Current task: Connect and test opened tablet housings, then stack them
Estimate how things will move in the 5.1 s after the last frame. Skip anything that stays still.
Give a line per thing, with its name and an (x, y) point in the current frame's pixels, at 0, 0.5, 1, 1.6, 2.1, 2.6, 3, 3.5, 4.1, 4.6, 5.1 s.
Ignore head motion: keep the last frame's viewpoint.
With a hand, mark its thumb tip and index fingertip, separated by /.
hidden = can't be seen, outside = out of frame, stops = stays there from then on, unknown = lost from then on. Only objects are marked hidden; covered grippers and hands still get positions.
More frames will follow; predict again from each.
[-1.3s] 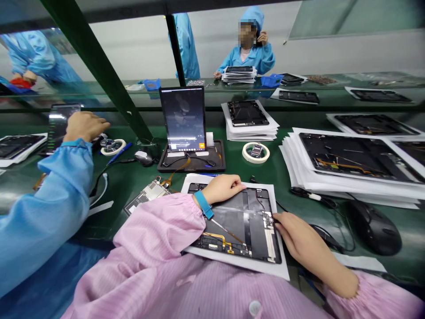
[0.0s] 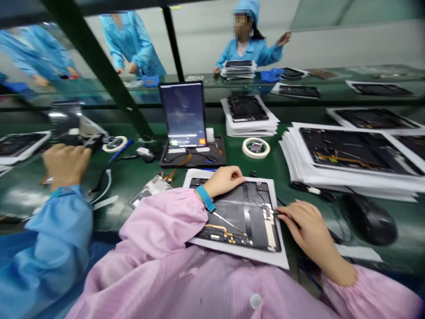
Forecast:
black test cable: (279, 213) (276, 209) (277, 209) (277, 210) (276, 211) (284, 215) (287, 206) (292, 196) stops
black cable plug adapter: (299, 186) (299, 186) (299, 186) (299, 186) (299, 186) (299, 186) (290, 199) (279, 216) (272, 214) (268, 214) (271, 211)
black computer mouse: (372, 219) (372, 219) (372, 219) (372, 219) (372, 219) (372, 219) (372, 219) (372, 219) (372, 219) (372, 219) (354, 209)
left hand: (248, 179)/(242, 181) (174, 145)/(167, 141) (168, 124)/(168, 121) (179, 113)/(169, 107) (191, 112)/(190, 107) (250, 180)/(239, 188) (248, 184)/(238, 190) stops
right hand: (280, 215)/(274, 210) (277, 214)/(273, 209) (276, 214)/(273, 208) (277, 214)/(274, 207) (277, 214)/(270, 204) (275, 216)/(272, 202) (270, 178)/(265, 164) (280, 213)/(279, 213) (273, 211)/(272, 214) (265, 218)/(263, 206) (353, 214)/(361, 201)

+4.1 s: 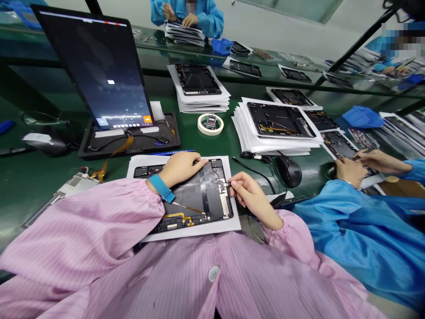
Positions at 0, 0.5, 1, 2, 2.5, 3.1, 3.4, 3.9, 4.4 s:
right hand: (231, 182)/(230, 185) (224, 190)/(223, 179) (284, 170)/(289, 159) (272, 173)/(269, 164) (229, 185)/(234, 194) (244, 181)/(239, 181) (233, 180)/(229, 171) (229, 188)/(227, 173) (289, 167)/(296, 151)

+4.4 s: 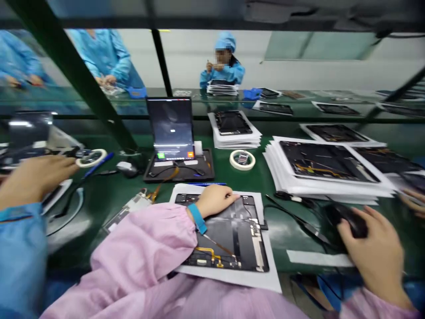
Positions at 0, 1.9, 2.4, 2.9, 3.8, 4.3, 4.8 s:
opened tablet housing on white sheet: (222, 230) (222, 230) (222, 230) (209, 230) (210, 234) (237, 109) (230, 123)
orange flex ribbon cable: hidden (181, 210) (181, 210) (187, 212) (172, 170) (168, 177) (178, 185)
right hand: (337, 217)/(345, 199) (242, 161)/(241, 154) (230, 181)/(231, 177) (243, 202)/(242, 194) (215, 195)/(218, 197) (249, 101)/(251, 103) (256, 90)/(260, 87)

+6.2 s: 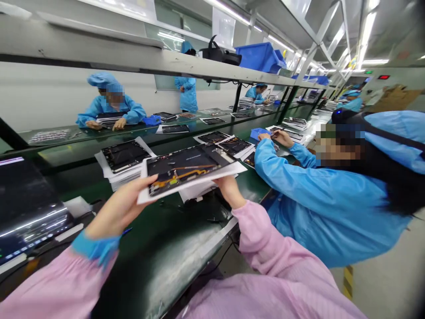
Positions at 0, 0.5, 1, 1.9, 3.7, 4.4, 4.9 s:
opened tablet housing on white sheet: (188, 168) (132, 280) (111, 313) (125, 287) stops
orange flex ribbon cable: hidden (3, 313) outside outside hidden hidden (71, 302)
right hand: (210, 171)/(205, 167) (180, 218)/(176, 210) (167, 232)/(165, 226) (88, 300)/(90, 294) (85, 313)/(90, 303) (85, 310)/(92, 302) (101, 282)/(96, 288)

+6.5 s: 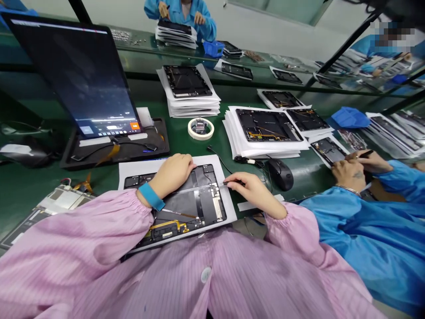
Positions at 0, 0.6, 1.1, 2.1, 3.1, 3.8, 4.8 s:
left hand: (195, 165)/(190, 167) (198, 164)/(191, 169) (199, 163)/(193, 166) (198, 165)/(192, 169) (87, 127)/(78, 124) (68, 107)/(73, 100) (92, 84)/(54, 72)

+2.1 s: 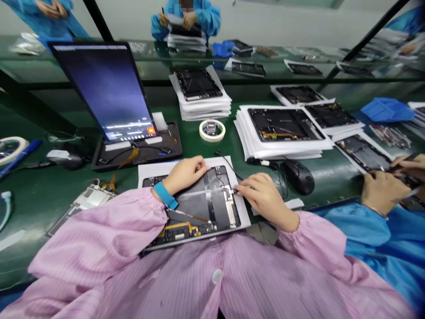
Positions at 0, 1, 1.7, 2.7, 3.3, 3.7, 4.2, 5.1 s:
black test cable: (238, 191) (237, 190) (237, 189) (237, 189) (237, 188) (242, 183) (249, 174) (249, 174)
left hand: (210, 171)/(203, 174) (112, 138)/(106, 135) (98, 121)/(102, 115) (117, 100)/(89, 93) (207, 168)/(202, 174) stops
right hand: (242, 195)/(234, 193) (237, 194)/(235, 189) (237, 194)/(235, 188) (237, 193)/(235, 189) (239, 192)/(230, 189) (233, 158)/(230, 156) (238, 188)/(237, 187) (231, 195)/(227, 188)

